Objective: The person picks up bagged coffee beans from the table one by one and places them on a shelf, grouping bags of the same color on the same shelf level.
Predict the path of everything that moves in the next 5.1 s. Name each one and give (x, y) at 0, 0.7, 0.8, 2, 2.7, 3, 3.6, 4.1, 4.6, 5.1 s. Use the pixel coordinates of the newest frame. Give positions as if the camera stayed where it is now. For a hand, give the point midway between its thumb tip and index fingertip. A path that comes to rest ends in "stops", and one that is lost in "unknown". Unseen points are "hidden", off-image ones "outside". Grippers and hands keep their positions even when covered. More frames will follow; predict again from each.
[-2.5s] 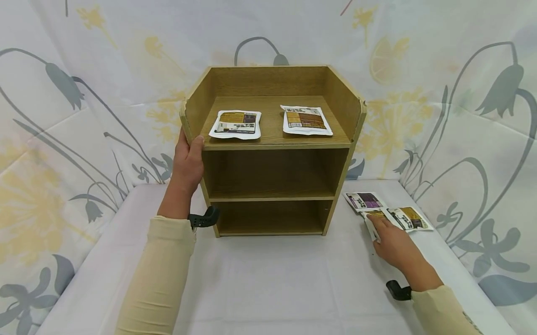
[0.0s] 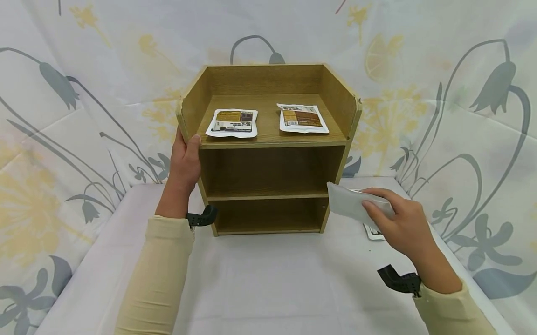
white coffee bag with yellow and brown label: (357, 205) (328, 191) (325, 191) (301, 185) (299, 173) stops
right hand: (365, 200) (335, 190) (332, 189) (296, 190) (284, 179) (284, 176) (284, 178) (292, 187) (311, 198) (333, 201)

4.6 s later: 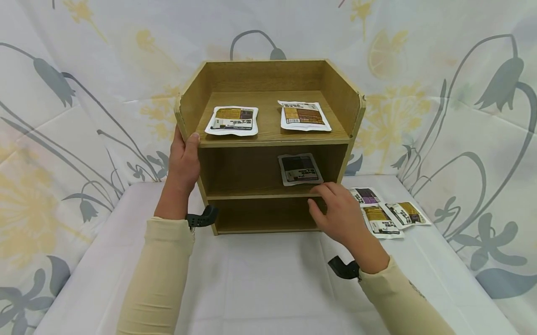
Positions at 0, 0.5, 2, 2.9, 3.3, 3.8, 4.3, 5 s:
left hand: (196, 123) (196, 122) (196, 121) (198, 114) (196, 112) (201, 118) stops
right hand: (312, 197) (335, 201) (342, 193) (344, 193) (346, 194) (348, 196) (350, 199) (356, 189)

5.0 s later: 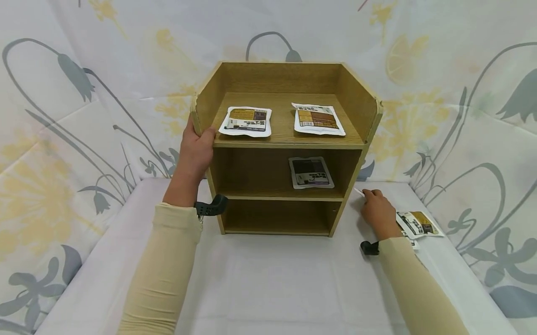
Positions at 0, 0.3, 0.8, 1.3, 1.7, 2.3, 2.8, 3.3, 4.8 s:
white coffee bag with purple label: (369, 198) (370, 195) (372, 195) (375, 195) (378, 199) (375, 207) (364, 210) (340, 205) (268, 189)
right hand: (366, 195) (368, 193) (372, 193) (377, 193) (384, 196) (383, 202) (372, 204) (348, 199) (271, 190)

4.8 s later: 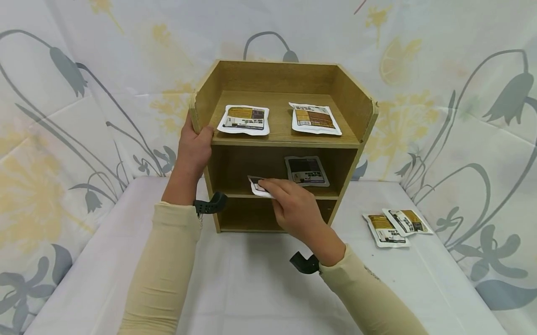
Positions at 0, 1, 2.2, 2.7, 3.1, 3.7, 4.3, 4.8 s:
white coffee bag with purple label: (266, 187) (260, 183) (251, 170) stops
right hand: (269, 188) (254, 194) (243, 179) (246, 181) (255, 188) (275, 195) (300, 206) (320, 213)

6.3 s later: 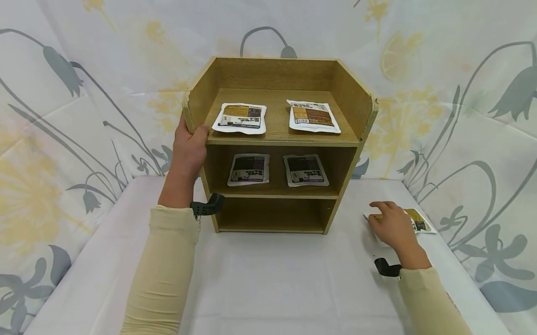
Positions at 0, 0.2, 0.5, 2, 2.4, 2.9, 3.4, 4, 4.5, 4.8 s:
white coffee bag with yellow and brown label: (415, 221) (415, 221) (415, 221) (410, 219) (412, 216) (413, 212) (416, 210) (401, 212) (381, 217) (368, 224)
right hand: (372, 210) (377, 210) (383, 210) (396, 213) (403, 215) (414, 214) (420, 211) (406, 207) (389, 211) (377, 217)

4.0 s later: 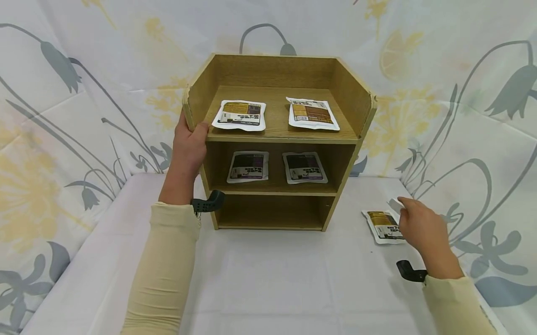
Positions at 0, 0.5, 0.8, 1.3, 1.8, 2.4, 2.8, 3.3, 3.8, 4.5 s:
white coffee bag with yellow and brown label: (399, 207) (380, 212) (368, 219) (348, 228) (333, 232) (315, 231) (303, 225) (297, 223) (299, 219) (299, 210)
right hand: (403, 204) (386, 208) (375, 214) (352, 224) (332, 230) (313, 229) (308, 224) (300, 223) (298, 223) (296, 218)

